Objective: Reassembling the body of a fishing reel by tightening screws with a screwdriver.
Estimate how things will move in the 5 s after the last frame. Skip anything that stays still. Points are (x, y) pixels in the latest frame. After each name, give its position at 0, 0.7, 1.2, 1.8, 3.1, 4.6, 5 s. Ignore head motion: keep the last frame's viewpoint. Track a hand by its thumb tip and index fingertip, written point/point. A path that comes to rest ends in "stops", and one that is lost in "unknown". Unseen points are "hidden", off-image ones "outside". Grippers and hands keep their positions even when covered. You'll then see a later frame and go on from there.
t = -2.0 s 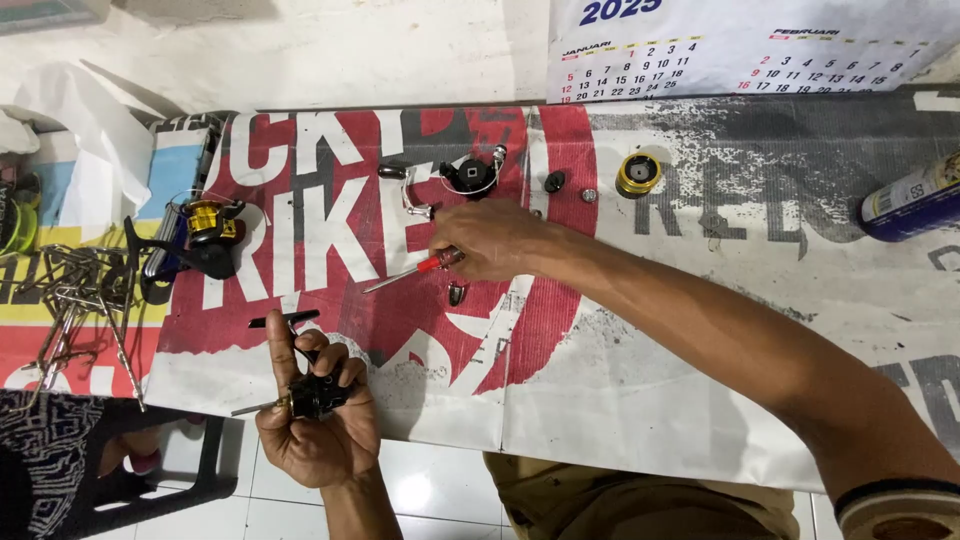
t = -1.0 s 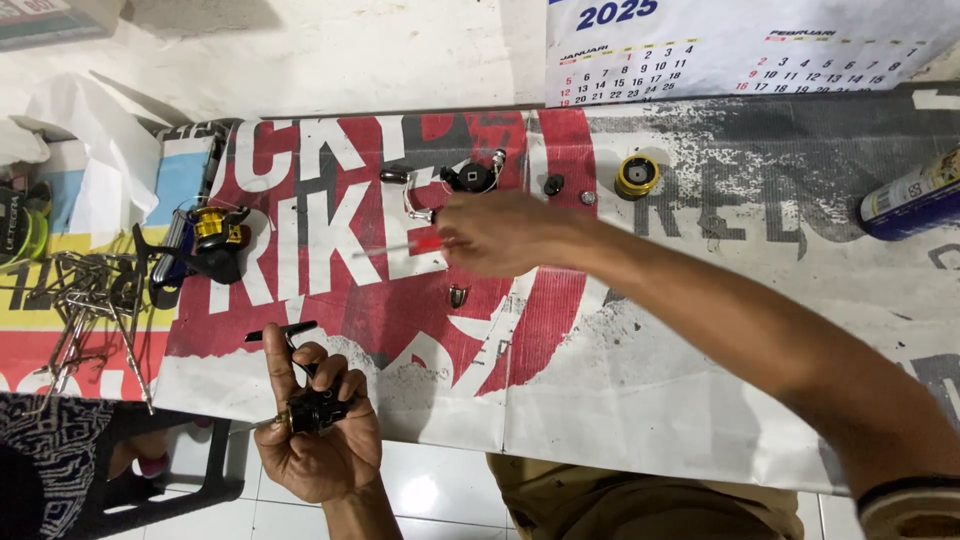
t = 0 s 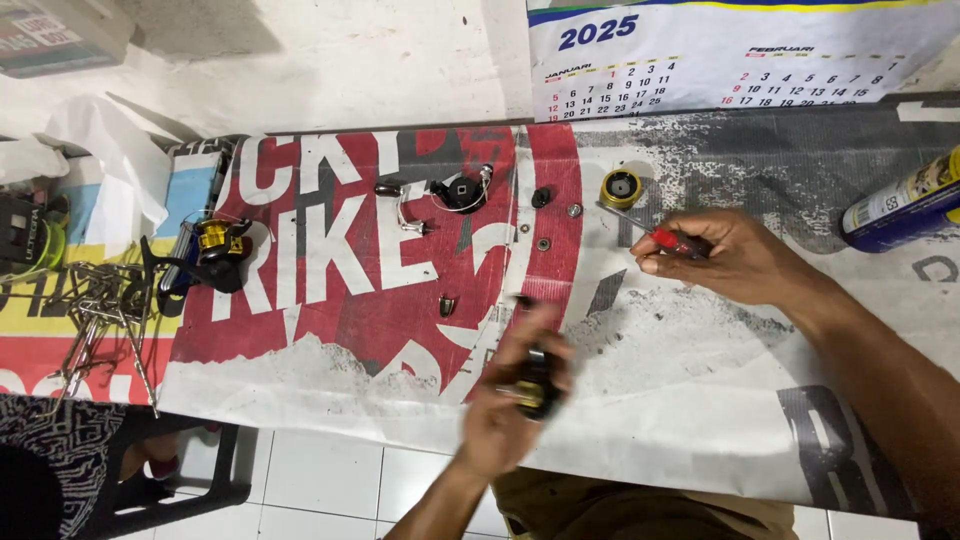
black fishing reel body: (533, 386) (572, 257) (600, 272) (573, 258) (559, 262) (557, 270) (569, 277)
red-collared screwdriver: (665, 239) (715, 233) (687, 295) (676, 288) (652, 309) (718, 287) (697, 282)
left hand: (517, 389)/(551, 310) (552, 249)/(589, 188) (587, 264)/(619, 211) (552, 254)/(579, 191) (528, 249)/(590, 199) (525, 243)/(584, 193) (541, 263)/(600, 207)
right hand: (650, 273)/(631, 250) (693, 257)/(682, 247) (692, 312)/(674, 301) (696, 308)/(683, 293) (674, 320)/(665, 302) (759, 298)/(708, 281) (725, 305)/(721, 276)

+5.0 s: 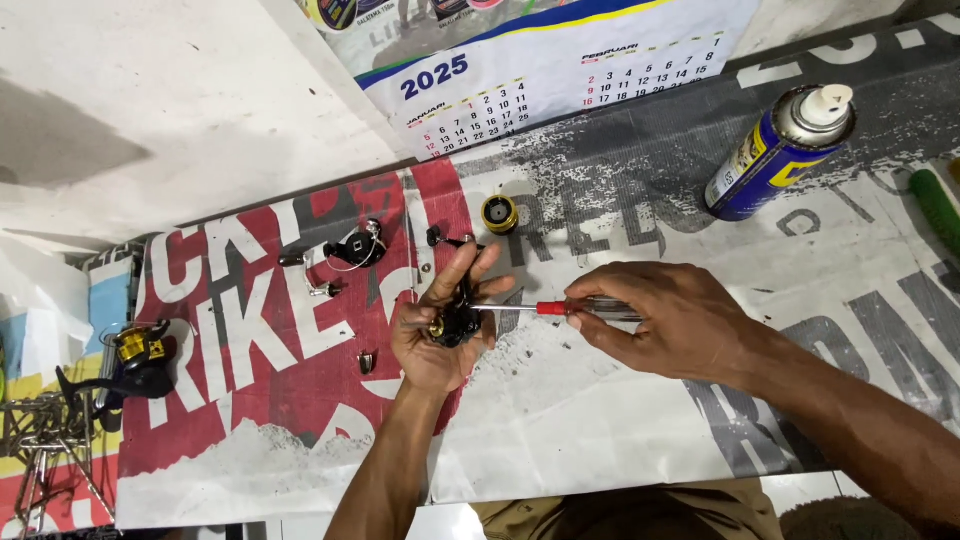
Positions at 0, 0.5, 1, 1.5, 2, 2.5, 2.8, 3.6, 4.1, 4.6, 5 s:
black fishing reel body: (456, 320) (460, 318) (451, 321) (457, 324) (463, 330) (456, 332) (462, 337) (465, 339) stops
red-collared screwdriver: (552, 307) (552, 302) (551, 301) (549, 304) (552, 312) (550, 306) (568, 319) (561, 309) (561, 312) (563, 320) (568, 318)
left hand: (425, 314)/(471, 246) (435, 307)/(472, 245) (432, 309)/(469, 243) (434, 331)/(468, 252) (450, 335)/(482, 257) (444, 320)/(481, 256) (464, 327)/(501, 263) (462, 325)/(509, 257) (466, 323)/(495, 256) stops
right hand: (581, 324)/(571, 298) (580, 316)/(569, 292) (576, 313)/(568, 297) (580, 317)/(573, 293) (579, 303)/(594, 335) (565, 325)/(569, 302) (583, 311)/(579, 352) (578, 321)/(598, 296) (582, 322)/(601, 312) (573, 344)/(605, 308) (578, 352)/(595, 285)

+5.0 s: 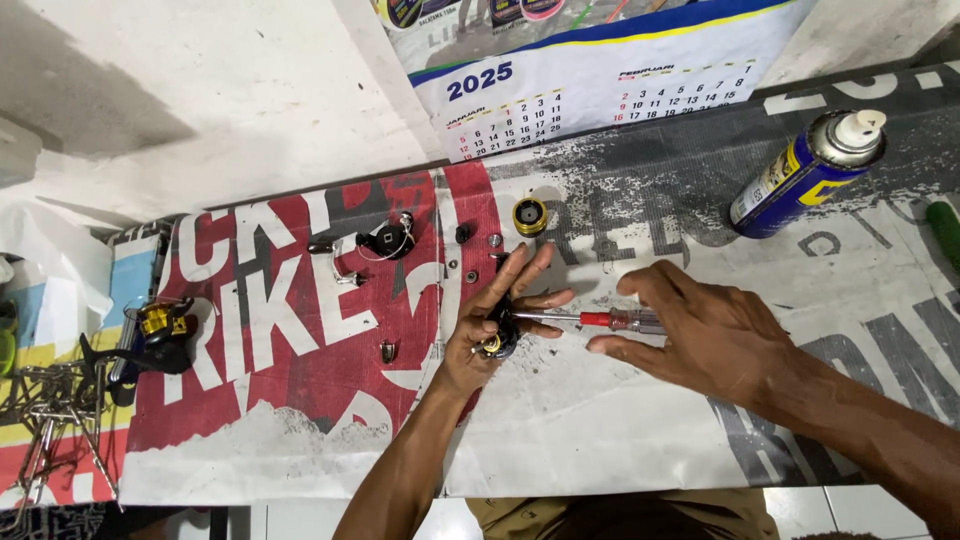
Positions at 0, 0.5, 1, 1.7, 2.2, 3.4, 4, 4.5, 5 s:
red-collared screwdriver: (595, 318) (592, 317) (593, 315) (603, 323) (548, 379) (527, 358) (586, 345) (609, 324) (599, 336)
left hand: (501, 320)/(523, 250) (499, 317)/(520, 248) (487, 328)/(518, 248) (482, 324)/(518, 244) (477, 317)/(528, 243) (496, 317)/(548, 255) (496, 314)/(546, 246) (492, 308)/(540, 241) (492, 306)/(540, 241)
right hand: (605, 351)/(623, 288) (608, 340)/(634, 309) (602, 334)/(621, 298) (618, 325)/(627, 305) (551, 347)/(511, 330) (537, 333)/(529, 321) (590, 336)/(591, 324) (631, 329)/(607, 312) (622, 337)/(601, 329)

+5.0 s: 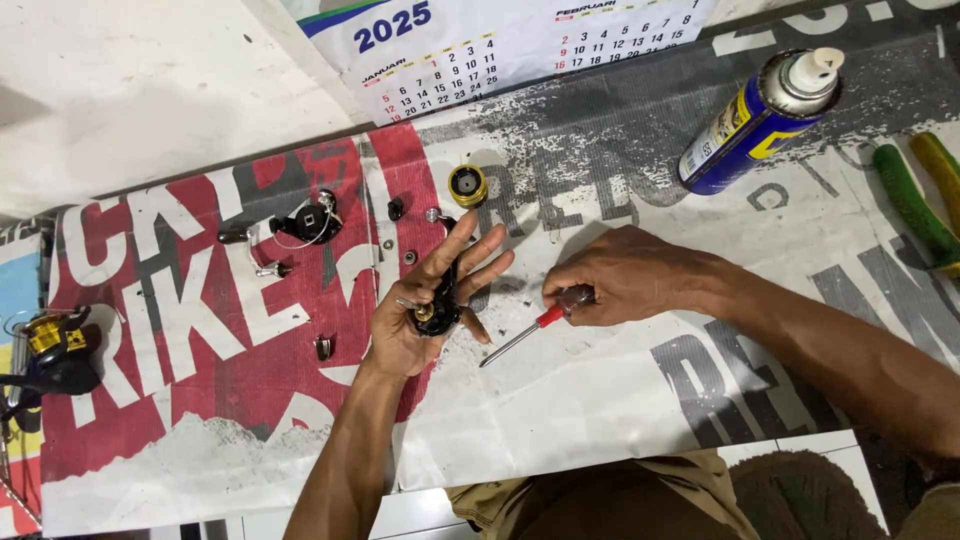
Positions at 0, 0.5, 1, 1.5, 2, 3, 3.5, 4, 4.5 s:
black fishing reel body: (435, 307) (418, 293) (413, 292) (417, 294) (412, 293) (409, 292) (414, 295) (417, 296) (459, 315)
red-collared screwdriver: (549, 315) (542, 302) (539, 295) (525, 299) (531, 307) (520, 390) (503, 394) (490, 395) (535, 415)
left hand: (426, 299)/(477, 218) (396, 289)/(433, 224) (393, 288)/(414, 215) (400, 290)/(421, 209) (397, 284)/(416, 203) (380, 283)/(421, 205) (384, 287)/(409, 204) (390, 282)/(411, 202) (442, 301)/(473, 231)
right hand: (573, 314)/(551, 306) (564, 303)/(538, 290) (558, 296)/(535, 289) (545, 301)/(522, 286) (545, 311)/(520, 304) (537, 399)/(507, 319) (506, 415)/(487, 324) (486, 422)/(480, 314) (541, 438)/(509, 329)

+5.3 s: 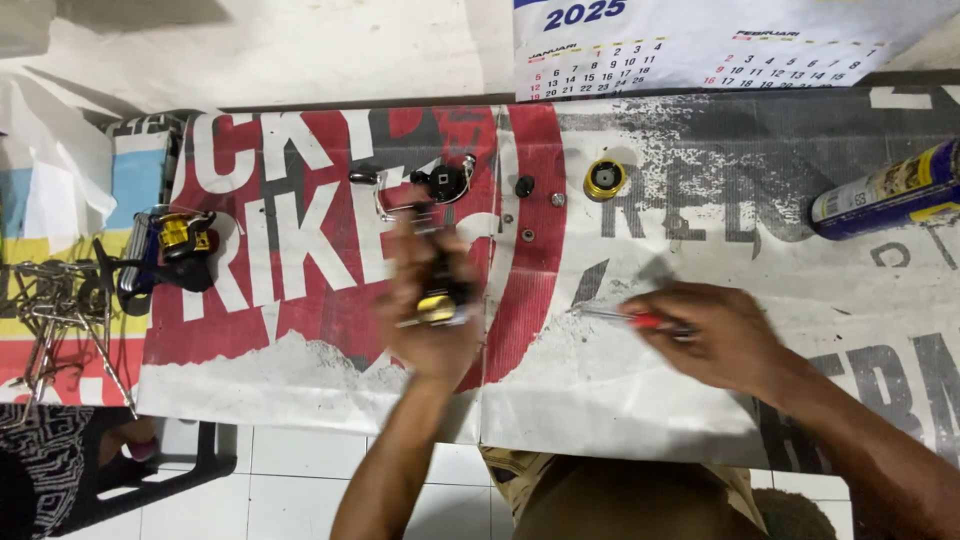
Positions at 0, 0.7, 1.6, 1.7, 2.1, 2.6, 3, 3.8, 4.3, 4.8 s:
black fishing reel body: (437, 293) (345, 360) (335, 364) (331, 366) (403, 327) (590, 260) (591, 273) (593, 282) (593, 280) (601, 281)
red-collared screwdriver: (643, 320) (448, 332) (417, 305) (434, 298) (606, 234) (675, 229) (649, 254) stops
left hand: (411, 302)/(410, 210) (300, 369)/(292, 300) (289, 375)/(294, 312) (288, 375)/(297, 319) (352, 327)/(376, 293) (557, 237)/(599, 185) (564, 250)/(612, 185) (575, 264)/(615, 190) (573, 264)/(617, 194) (587, 274)/(618, 189)
right hand: (643, 332)/(628, 312) (478, 328)/(448, 309) (452, 304)/(447, 288) (470, 300)/(460, 287) (599, 277)/(592, 256) (654, 250)/(658, 241) (630, 259)/(640, 249) (639, 271)/(640, 267) stops

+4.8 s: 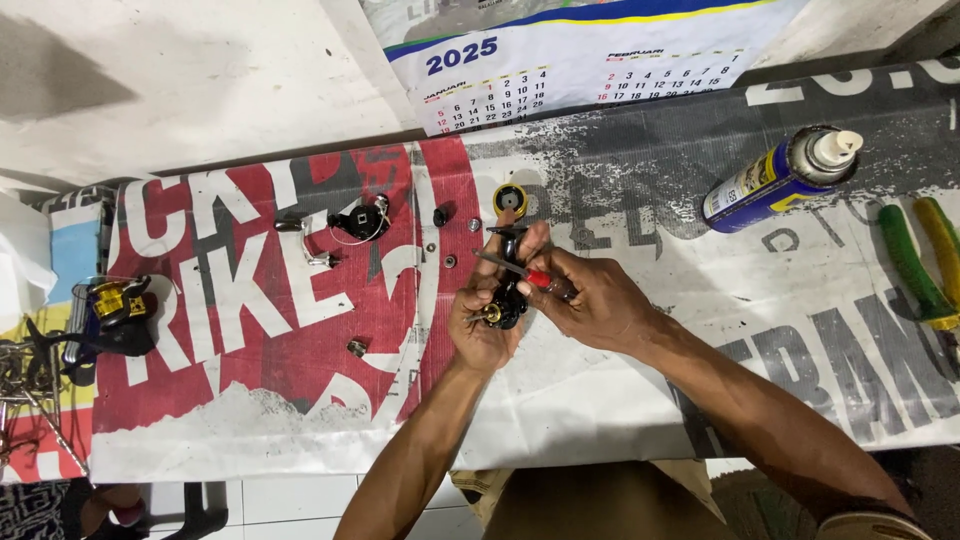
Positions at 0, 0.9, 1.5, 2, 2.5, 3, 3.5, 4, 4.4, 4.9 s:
red-collared screwdriver: (537, 279) (540, 272) (549, 252) (600, 300) (594, 302) stops
left hand: (487, 299)/(511, 215) (499, 302)/(512, 216) (471, 286)/(511, 211) (470, 278)/(498, 214) (468, 281)/(501, 220) (471, 285)/(496, 226) (480, 290)/(503, 221) (479, 298)/(501, 224) (476, 308)/(496, 224) (473, 307)/(493, 223)
right hand: (531, 285)/(534, 281) (535, 286)/(537, 288) (516, 285)/(525, 268) (622, 320)/(607, 292) (614, 322)/(603, 294) (615, 319)/(601, 290) (617, 323)/(610, 281) (616, 318)/(619, 299) (604, 327)/(610, 301) (612, 326)/(617, 296)

